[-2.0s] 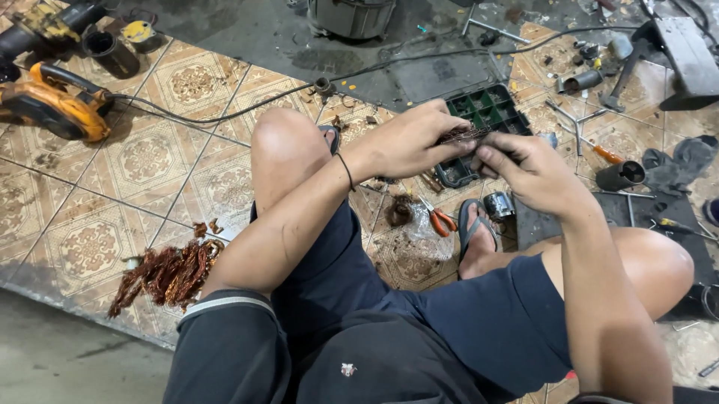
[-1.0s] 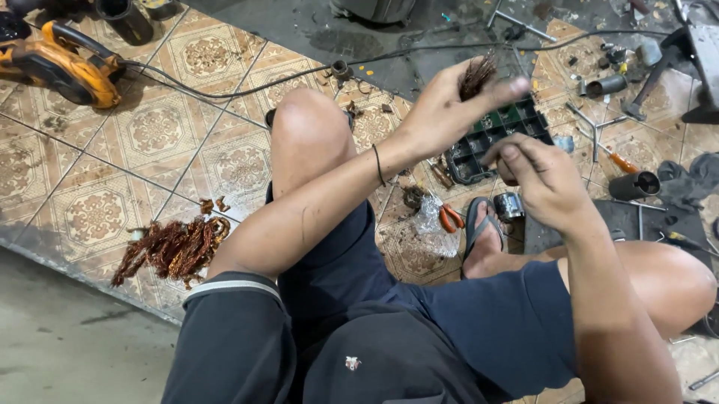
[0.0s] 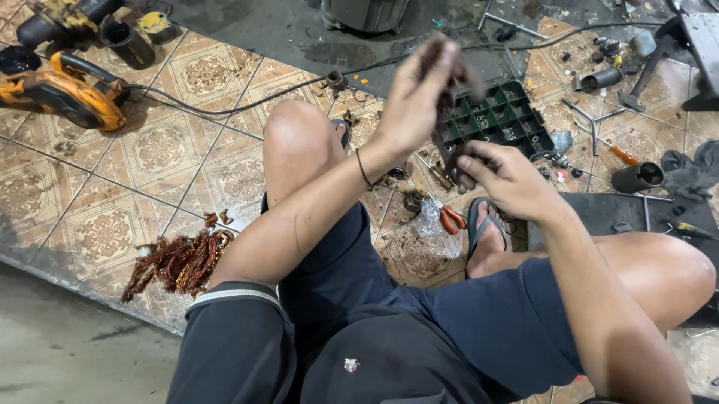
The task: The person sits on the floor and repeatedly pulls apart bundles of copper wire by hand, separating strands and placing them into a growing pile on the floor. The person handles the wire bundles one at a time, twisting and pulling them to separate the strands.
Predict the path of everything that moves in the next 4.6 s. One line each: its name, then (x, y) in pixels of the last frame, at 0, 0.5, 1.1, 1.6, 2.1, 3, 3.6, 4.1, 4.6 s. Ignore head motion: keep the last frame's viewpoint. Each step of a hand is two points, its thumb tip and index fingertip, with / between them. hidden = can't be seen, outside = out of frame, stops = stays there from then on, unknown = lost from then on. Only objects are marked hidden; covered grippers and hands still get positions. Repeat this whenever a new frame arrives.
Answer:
bundle of copper wire strands: (442, 73) (460, 127) (462, 142) (459, 142) (457, 89) (433, 67) (480, 136) (470, 136) (450, 110)
left hand: (450, 51)/(465, 65) (490, 139)/(481, 138) (483, 150)/(462, 164) (491, 131)/(468, 150) (478, 84)/(485, 105) (455, 58)/(470, 58) (496, 168)/(481, 155) (487, 148)/(472, 161) (483, 92)/(482, 95)
right hand: (459, 162)/(455, 173) (481, 165)/(492, 192) (483, 157)/(481, 162) (491, 147)/(482, 149) (459, 153)/(473, 180) (452, 191)/(447, 200) (492, 146)/(492, 164) (495, 152)/(502, 141) (480, 127)/(464, 131)

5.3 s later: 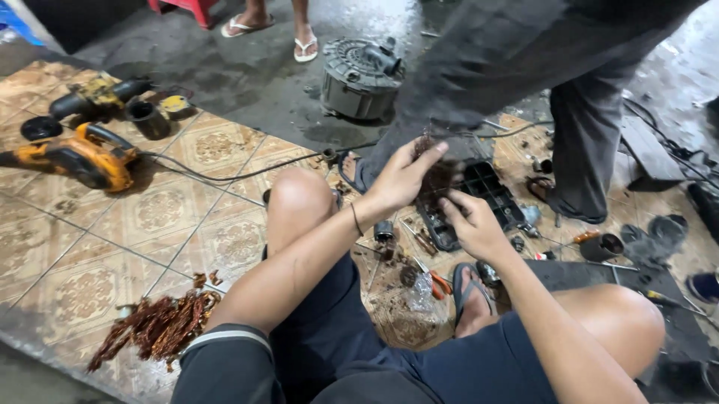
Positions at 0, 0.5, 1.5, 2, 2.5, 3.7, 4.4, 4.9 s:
bundle of copper wire strands: (430, 166) (435, 165) (444, 195) (448, 199) (450, 196) (410, 161) (426, 169) (439, 200)
left hand: (456, 153)/(463, 154) (452, 154)/(452, 164) (450, 206)/(455, 210) (472, 240)/(461, 217) (469, 216)/(461, 214) (423, 132)/(410, 153) (455, 179)/(448, 170) (452, 208)/(438, 220)
right hand: (442, 197)/(437, 213) (450, 198)/(438, 203) (466, 202)/(465, 201) (472, 194)/(471, 197) (476, 191)/(474, 197) (433, 202)/(423, 206) (453, 196)/(447, 205) (459, 213)/(458, 213)

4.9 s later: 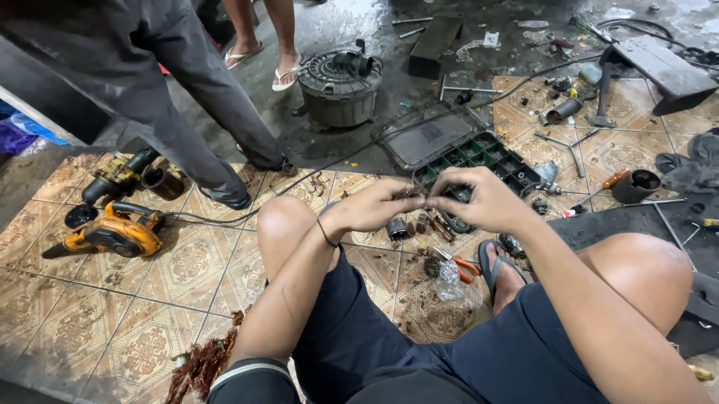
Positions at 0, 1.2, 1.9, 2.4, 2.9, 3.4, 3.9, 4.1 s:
bundle of copper wire strands: (409, 195) (380, 168) (414, 198) (393, 193) (367, 181) (346, 158) (349, 156) (356, 156)
left hand: (422, 200)/(414, 214) (397, 160)/(400, 164) (434, 221)/(417, 210) (414, 185)/(405, 197) (379, 153)/(370, 166) (342, 131)/(354, 133) (354, 129)/(350, 150) (364, 135)/(361, 151)
right hand: (431, 203)/(431, 203) (414, 227)/(412, 239) (428, 210)/(424, 209) (426, 209)/(420, 207) (406, 227)/(401, 229) (407, 220)/(403, 225) (407, 216)/(407, 223) (409, 217)/(416, 226)

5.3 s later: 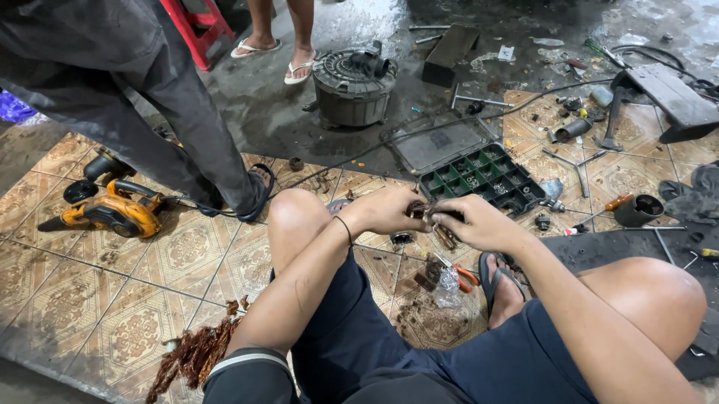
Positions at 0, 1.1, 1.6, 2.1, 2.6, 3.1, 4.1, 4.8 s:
bundle of copper wire strands: (418, 210) (424, 202) (424, 186) (378, 164) (337, 117) (338, 68) (194, 70) (230, 72)
ring-shaped copper coil: (425, 282) (425, 282) (425, 282) (425, 282) (388, 279) (366, 274) (504, 172) (535, 153)
left hand: (437, 230)/(419, 224) (438, 210)/(412, 224) (444, 183)/(427, 211) (403, 151)/(390, 185) (340, 99)/(375, 143) (310, 19)/(365, 48) (206, 54)/(191, 90) (232, 72)/(225, 93)
right hand: (438, 221)/(431, 224) (439, 209)/(434, 206) (424, 237)/(416, 229) (408, 294)/(396, 246) (423, 287)/(409, 262) (406, 281)/(391, 270) (531, 171)/(540, 149) (551, 152)/(554, 132)

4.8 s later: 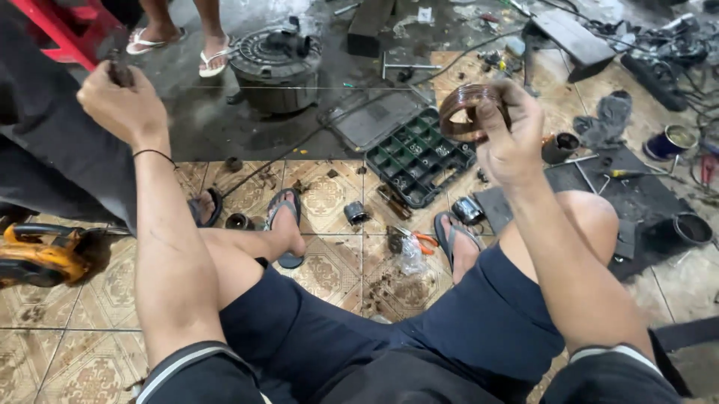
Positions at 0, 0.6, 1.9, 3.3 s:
bundle of copper wire strands: (118, 73) (219, 74) (389, 129) (324, 89)
ring-shaped copper coil: (472, 112) (463, 111) (412, 163) hidden
left hand: (121, 72)/(119, 98) (261, 53)/(255, 78) (410, 137)/(409, 128) (356, 92)/(333, 96)
right hand: (485, 107)/(483, 87) (469, 133)/(478, 105) (398, 176)/(405, 175) (411, 153)/(405, 165)

